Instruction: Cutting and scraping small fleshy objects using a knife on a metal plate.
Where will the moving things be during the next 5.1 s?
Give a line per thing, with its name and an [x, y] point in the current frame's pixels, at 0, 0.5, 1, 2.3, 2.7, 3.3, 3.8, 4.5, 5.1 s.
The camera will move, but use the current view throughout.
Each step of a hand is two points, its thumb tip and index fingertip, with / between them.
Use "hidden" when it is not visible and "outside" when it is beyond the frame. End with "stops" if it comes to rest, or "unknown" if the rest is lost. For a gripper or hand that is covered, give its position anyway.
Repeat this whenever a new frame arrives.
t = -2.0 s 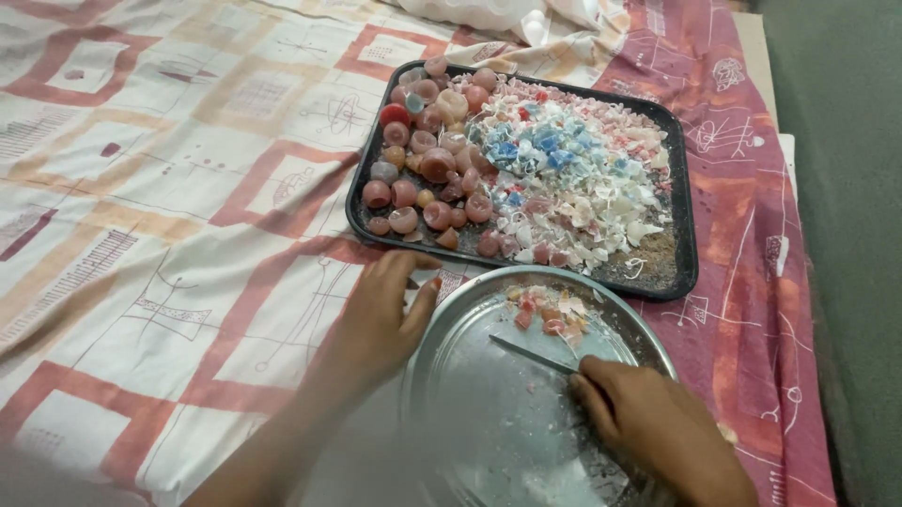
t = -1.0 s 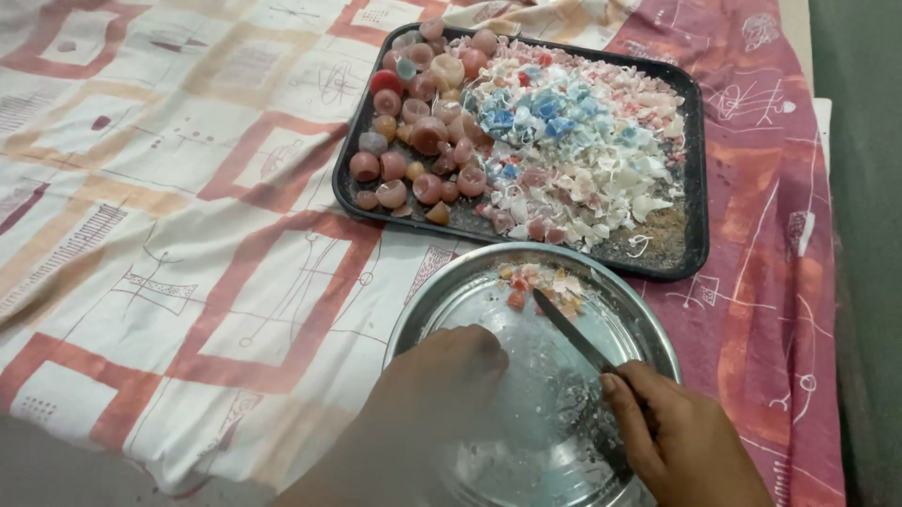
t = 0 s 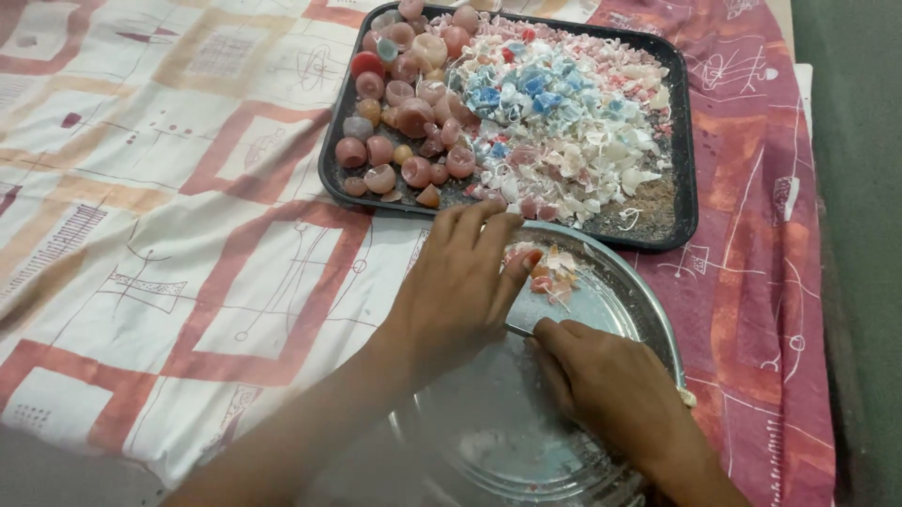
small knife with dark blade: [524, 332] [515, 335] [510, 330] [549, 328] [552, 339] [511, 339] [507, 329] [516, 316] [517, 328]
small round pink piece: hidden hidden hidden [502, 323] [486, 324] [444, 340] stops
left hand: [524, 262]/[508, 224] [534, 258]/[513, 202] [522, 262]/[515, 199] [486, 347]/[492, 306] [492, 328]/[477, 323] [542, 242]/[541, 212] [566, 259]/[571, 210] [516, 234]/[533, 211] [448, 342]/[440, 326]
right hand: [542, 354]/[546, 343] [530, 358]/[537, 342] [542, 360]/[532, 341] [558, 357]/[577, 369] [561, 364]/[576, 375] [522, 361]/[535, 359] [518, 359]/[527, 351] [532, 350]/[539, 337] [533, 351]/[547, 355]

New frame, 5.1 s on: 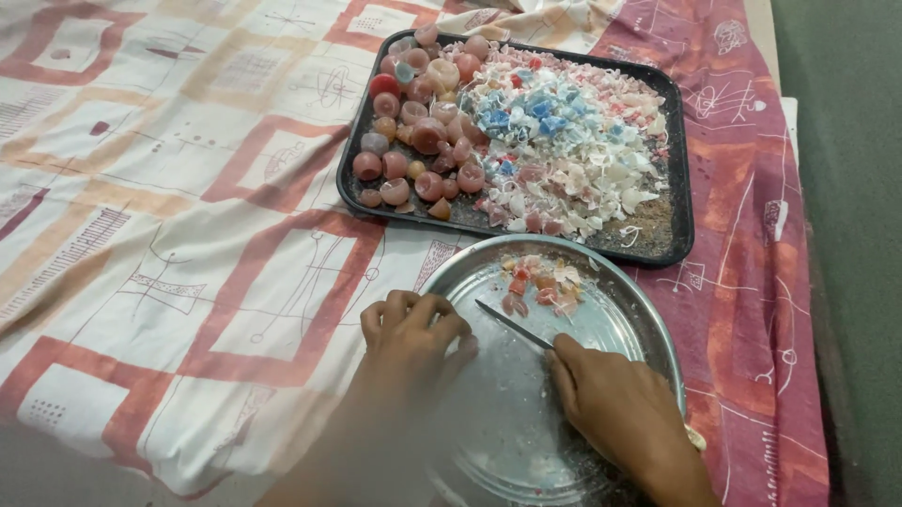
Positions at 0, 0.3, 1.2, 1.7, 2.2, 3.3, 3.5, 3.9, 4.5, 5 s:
small knife with dark blade: [536, 339] [527, 345] [532, 368] [522, 353] [520, 357] [515, 361] [531, 349] [528, 363] [535, 353] [545, 342]
small round pink piece: [467, 345] [470, 347] [484, 355] [492, 344] hidden [486, 365] [486, 365] [497, 332] [491, 310] [514, 296]
small orange-brown piece: [440, 208] [440, 208] [440, 208] [440, 208] [440, 208] [440, 208] [440, 208] [440, 208] [440, 208] [465, 276]
left hand: [469, 351]/[461, 334] [480, 344]/[472, 343] [480, 362]/[472, 354] [500, 350]/[486, 342] [559, 258]/[553, 227] [559, 282]/[568, 238] [485, 267]/[488, 245] [420, 313]/[416, 288] [418, 305]/[409, 276] [443, 208]/[430, 192]
right hand: [552, 362]/[564, 366] [547, 370]/[555, 358] [549, 394]/[558, 389] [543, 385]/[546, 371] [537, 389]/[541, 369] [535, 392]/[547, 389] [547, 385]/[559, 375] [548, 385]/[559, 385] [562, 364]/[565, 363] [564, 368]/[570, 371]

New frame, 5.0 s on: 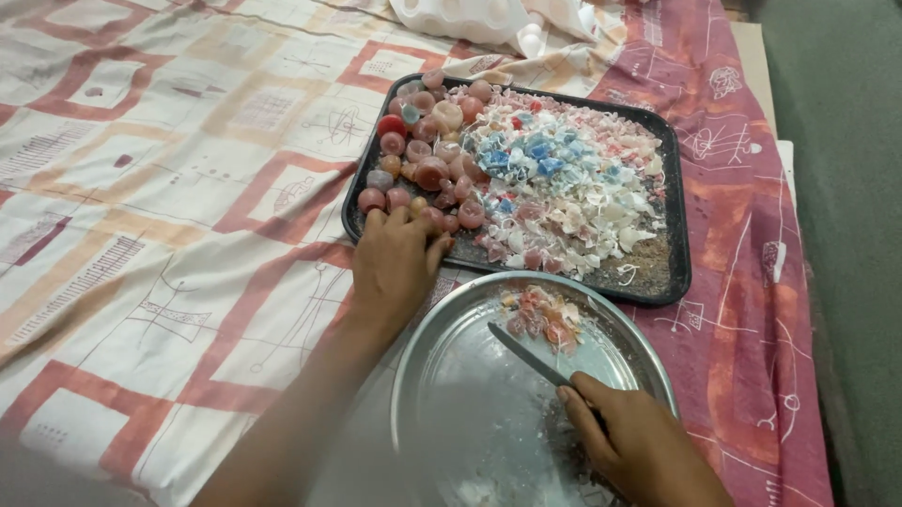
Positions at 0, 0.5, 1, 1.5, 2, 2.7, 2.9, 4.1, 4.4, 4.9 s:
small knife with dark blade: [547, 372] [574, 363] [527, 385] [519, 386] [513, 383] [519, 370] [530, 357] [514, 365] [526, 376] [513, 372]
small orange-brown piece: [468, 310] [495, 379] [495, 378] stops
left hand: [447, 243]/[435, 227] [494, 383]/[486, 384] [494, 343]/[486, 296] [556, 304]/[539, 254] [541, 312]/[532, 258] [515, 310]/[516, 280] [488, 393]/[491, 373] [502, 370]/[489, 368] [543, 337]/[528, 318] [559, 310]/[550, 248]
right hand: [565, 398]/[572, 401] [588, 397]/[594, 402] [546, 408]/[554, 402] [531, 410]/[535, 396] [528, 415]/[527, 391] [532, 398]/[543, 389] [545, 386]/[556, 385] [531, 393]/[539, 387] [534, 400]/[529, 378] [524, 397]/[528, 388]

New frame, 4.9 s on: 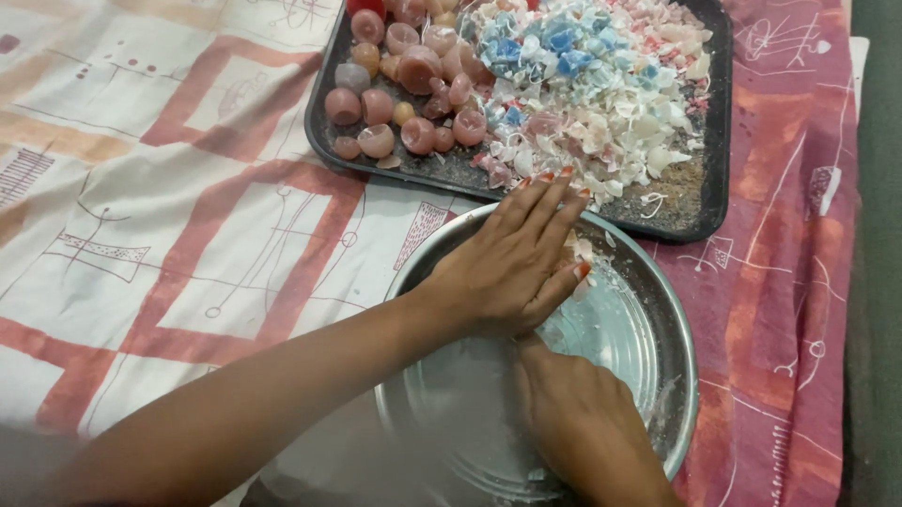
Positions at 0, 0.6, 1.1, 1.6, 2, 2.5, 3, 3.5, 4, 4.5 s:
small knife with dark blade: [514, 337] [501, 337] [538, 336] [515, 332] [515, 344] [513, 335] [505, 332] [539, 342] [519, 344] [512, 339]
left hand: [577, 271]/[572, 193] [546, 241]/[575, 188] [502, 362]/[489, 345] [508, 343]/[485, 327] [571, 259]/[546, 208] [571, 271]/[567, 201] [557, 250]/[568, 188] [498, 386]/[497, 367] [507, 355]/[489, 340] [506, 350]/[486, 343]
right hand: [524, 365]/[529, 352] [530, 375]/[533, 346] [553, 372]/[559, 352] [536, 373]/[541, 351] [535, 378]/[530, 335] [533, 382]/[522, 337] [536, 378]/[532, 351] [549, 378]/[561, 386] [532, 382]/[544, 381] [528, 383]/[536, 368]

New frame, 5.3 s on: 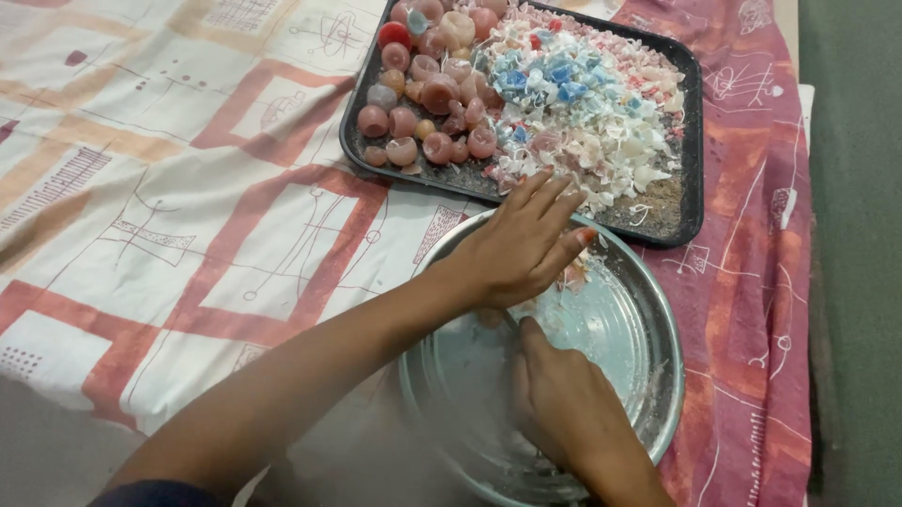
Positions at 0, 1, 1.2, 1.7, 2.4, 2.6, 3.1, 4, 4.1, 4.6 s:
small knife with dark blade: [512, 321] [508, 320] [505, 320] [555, 322] [509, 318] [506, 318] [506, 324] [504, 320] [506, 320] [518, 324]
left hand: [580, 240]/[574, 192] [559, 254]/[567, 199] [560, 246]/[571, 204] [503, 342]/[490, 324] [498, 325]/[486, 304] [498, 300]/[505, 257] [579, 236]/[567, 199] [567, 246]/[570, 193] [570, 248]/[574, 196] [478, 187]/[496, 168]
right hand: [522, 359]/[526, 335] [525, 369]/[526, 348] [529, 372]/[529, 341] [563, 362]/[573, 362] [524, 360]/[534, 352] [528, 368]/[532, 352] [525, 368]/[530, 353] [530, 370]/[529, 352] [530, 372]/[529, 352] [545, 375]/[544, 356]

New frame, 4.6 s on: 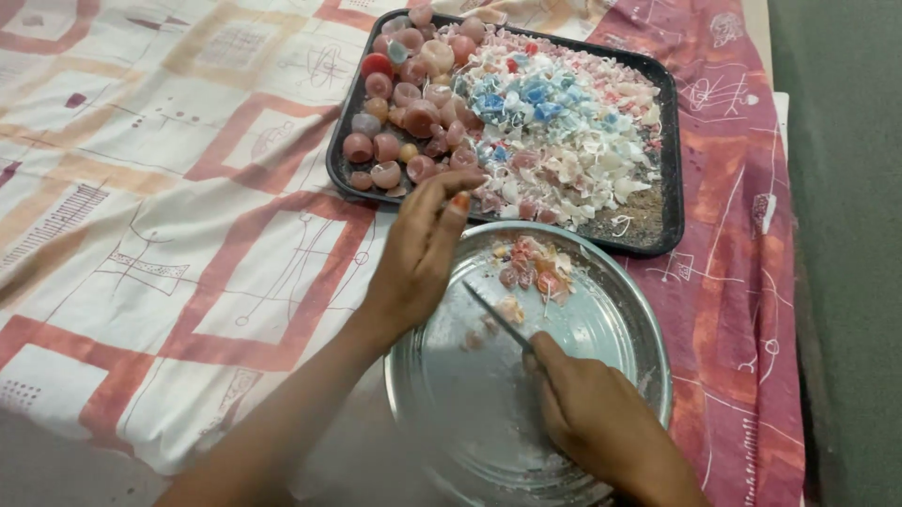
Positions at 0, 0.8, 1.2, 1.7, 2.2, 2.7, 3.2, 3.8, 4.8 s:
small knife with dark blade: [513, 332] [540, 329] [531, 338] [533, 336] [539, 336] [529, 338] [521, 340] stops
small orange-brown piece: [474, 339] [548, 299] [555, 301] hidden hidden hidden hidden hidden hidden
small round dusky pink piece: [441, 169] [441, 169] [441, 169] [441, 169] [441, 169] [513, 329] [500, 334] [495, 334] [483, 343]
left hand: [461, 206]/[478, 187] [427, 295]/[424, 264] [452, 199]/[445, 171] [479, 208]/[468, 186] [498, 344]/[489, 310] [531, 285]/[526, 252] [500, 355]/[503, 328] [501, 350]/[500, 320] [504, 347]/[499, 316]
right hand: [541, 380]/[540, 362] [556, 353]/[563, 356] [543, 360]/[556, 364] [546, 359]/[559, 363] [558, 361]/[560, 349] [546, 368]/[549, 346] [546, 375]/[544, 347] [537, 372]/[536, 342] [534, 361]/[529, 357]

